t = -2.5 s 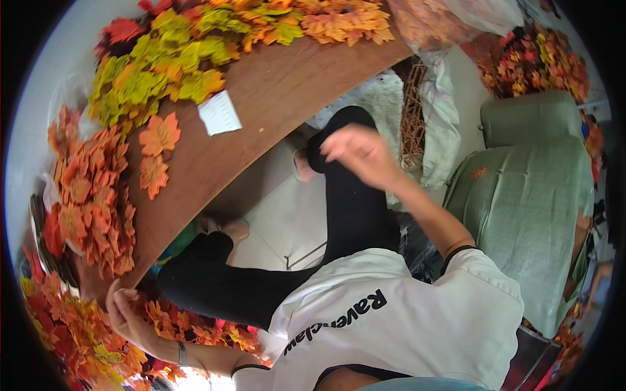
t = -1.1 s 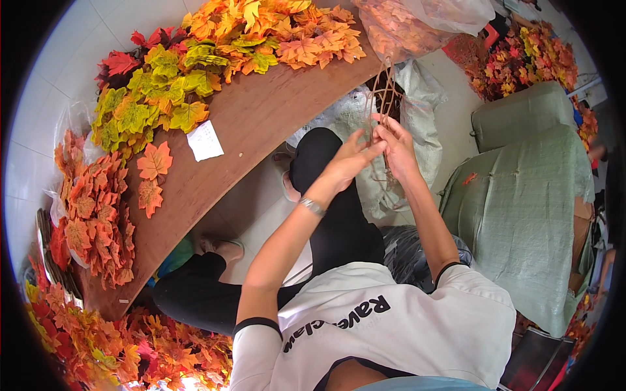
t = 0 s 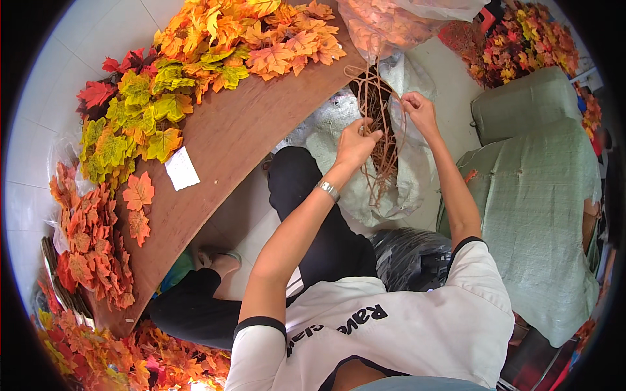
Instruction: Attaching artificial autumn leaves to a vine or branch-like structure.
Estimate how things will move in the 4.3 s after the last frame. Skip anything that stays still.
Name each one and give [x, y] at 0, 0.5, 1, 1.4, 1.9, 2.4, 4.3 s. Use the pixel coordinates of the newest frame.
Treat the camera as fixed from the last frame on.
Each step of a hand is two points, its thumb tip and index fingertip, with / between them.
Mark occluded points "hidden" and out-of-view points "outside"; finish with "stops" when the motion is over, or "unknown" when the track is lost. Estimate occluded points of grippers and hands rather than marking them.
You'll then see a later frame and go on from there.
brown plastic vine stem: [377, 122] [393, 101] [394, 98] [302, 115] [162, 274] [161, 306] [176, 258]
left hand: [379, 131]/[373, 126] [405, 99]/[403, 106] [404, 104]/[400, 109] [284, 137]/[292, 121] [174, 323]/[176, 301] [191, 362]/[206, 339] [184, 273]/[193, 271]
right hand: [404, 103]/[403, 99] [408, 101]/[406, 97] [418, 102]/[410, 102] [385, 146]/[376, 139] [250, 254]/[234, 263] [222, 248]/[215, 266] [177, 258]/[190, 260]

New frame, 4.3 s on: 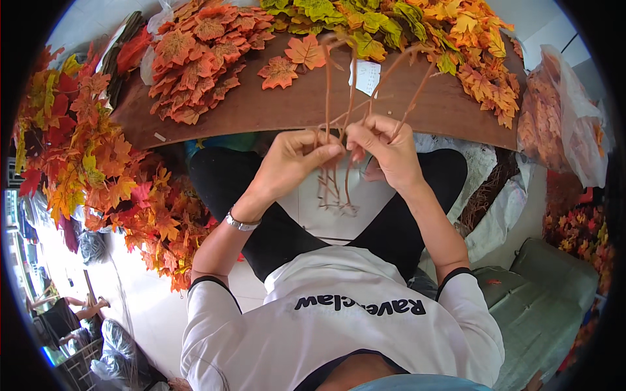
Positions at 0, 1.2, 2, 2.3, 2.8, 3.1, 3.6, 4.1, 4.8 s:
brown plastic vine stem: [344, 127] [346, 136] [380, 157] [414, 130] [254, 116] [277, 170] [348, 178] [357, 148] [323, 178]
left hand: [334, 144]/[337, 151] [333, 130]/[339, 138] [219, 171]/[219, 181] [231, 129]/[225, 108] [208, 119]/[248, 138] [266, 172]/[283, 191] [358, 173]/[350, 176] [330, 149]/[336, 165] [185, 172]/[188, 190]
right hand: [355, 128]/[355, 141] [352, 142]/[349, 149] [498, 167]/[500, 178] [454, 156]/[457, 172] [328, 192]/[335, 198] [324, 219]/[320, 196] [358, 188]/[356, 189] [393, 166]/[390, 171] [478, 187]/[477, 185]

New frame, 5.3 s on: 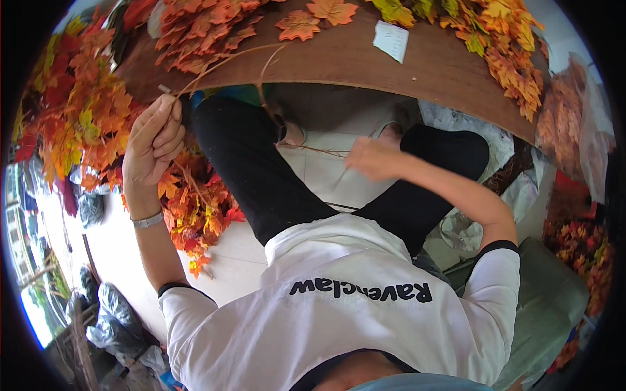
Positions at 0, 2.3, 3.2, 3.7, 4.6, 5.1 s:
brown plastic vine stem: [259, 68] [363, 169] [257, 178] [259, 174] [340, 47] [318, 120]
left hand: [163, 99]/[173, 112] [271, 219]/[273, 215] [111, 300]/[106, 281] [148, 218]/[131, 221] [299, 142]/[306, 143] [250, 164]/[269, 163]

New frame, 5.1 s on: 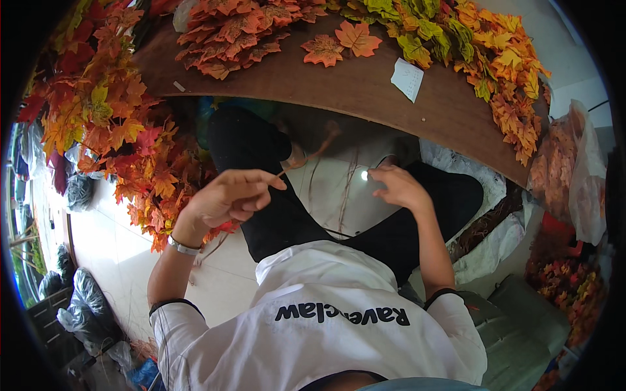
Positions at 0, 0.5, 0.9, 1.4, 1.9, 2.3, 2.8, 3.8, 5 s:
brown plastic vine stem: [328, 147] [339, 150] [336, 132] [334, 122] [340, 113] [339, 125] [343, 153] [346, 159] [352, 161]
orange maple leaf sprig: [341, 44] [341, 44] [341, 44] [341, 44] [341, 44] [341, 44] [340, 40] [337, 6] [373, 38]
orange maple leaf sprig: hidden hidden hidden hidden hidden hidden hidden [332, 40] [314, 39]
left hand: [260, 181]/[278, 182] [312, 132]/[336, 154] [299, 142]/[311, 153] [324, 132]/[329, 143] [330, 136]/[334, 131] [323, 134]/[326, 136] [335, 160]/[340, 165] [344, 166]/[348, 165] [354, 167]/[354, 163]
right hand: [374, 194]/[368, 176] [367, 142]/[358, 135] [385, 123]/[377, 118] [368, 101]/[360, 95] [361, 99]/[362, 100] [362, 92]/[360, 93] [354, 54]/[351, 50] [349, 22]/[346, 14] [390, 43]/[385, 40]

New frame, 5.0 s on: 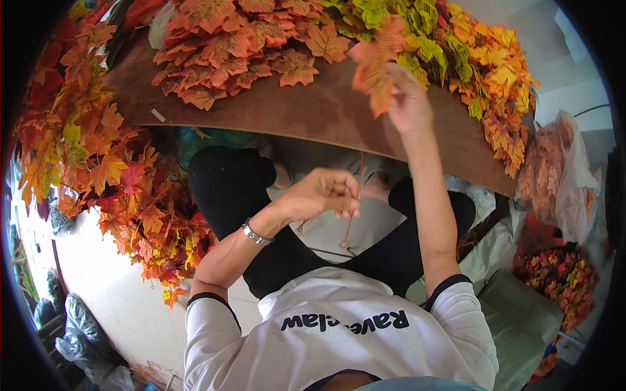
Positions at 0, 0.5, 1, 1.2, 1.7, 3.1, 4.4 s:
brown plastic vine stem: [355, 200] [382, 205] [386, 212] [382, 220] [380, 213] [372, 188] [311, 172]
orange maple leaf sprig: [378, 65] [429, 164] [415, 185] [397, 182] [421, 175] [407, 211] [388, 173]
left hand: [358, 207]/[357, 202] [383, 195]/[382, 190] [385, 210]/[380, 194] [384, 210]/[377, 195] [383, 208]/[374, 192] [373, 190]/[385, 179] [366, 196]/[371, 191]
right hand: [394, 70]/[388, 66] [411, 187]/[401, 176] [403, 201]/[395, 202] [397, 205]/[391, 205] [399, 197]/[390, 196] [393, 218]/[380, 188] [432, 64]/[431, 63]

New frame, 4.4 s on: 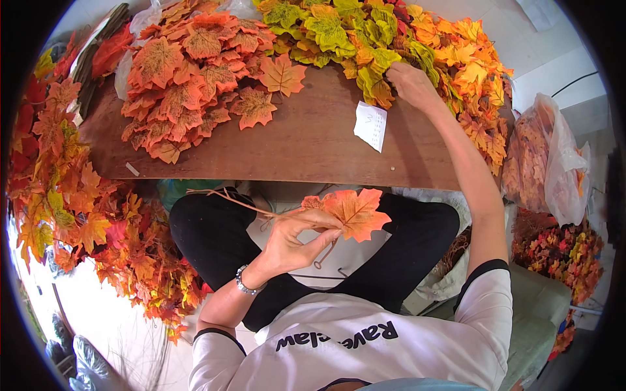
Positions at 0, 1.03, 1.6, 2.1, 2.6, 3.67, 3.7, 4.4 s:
brown plastic vine stem: [279, 217] [301, 215] [322, 212] [337, 225] stops
orange maple leaf sprig: [350, 213] [359, 218] [355, 208] [327, 251] [325, 256] stops
yellow-green maple leaf sprig: hidden [393, 43] [381, 131] [333, 167] [338, 168] [357, 167] stops
left hand: [336, 233]/[340, 227] [342, 233]/[345, 228] [332, 219]/[330, 213] stops
right hand: [396, 77]/[395, 76] [407, 44]/[402, 42] [397, 146]/[371, 136] [350, 199]/[338, 203] [350, 201]/[337, 204] stops

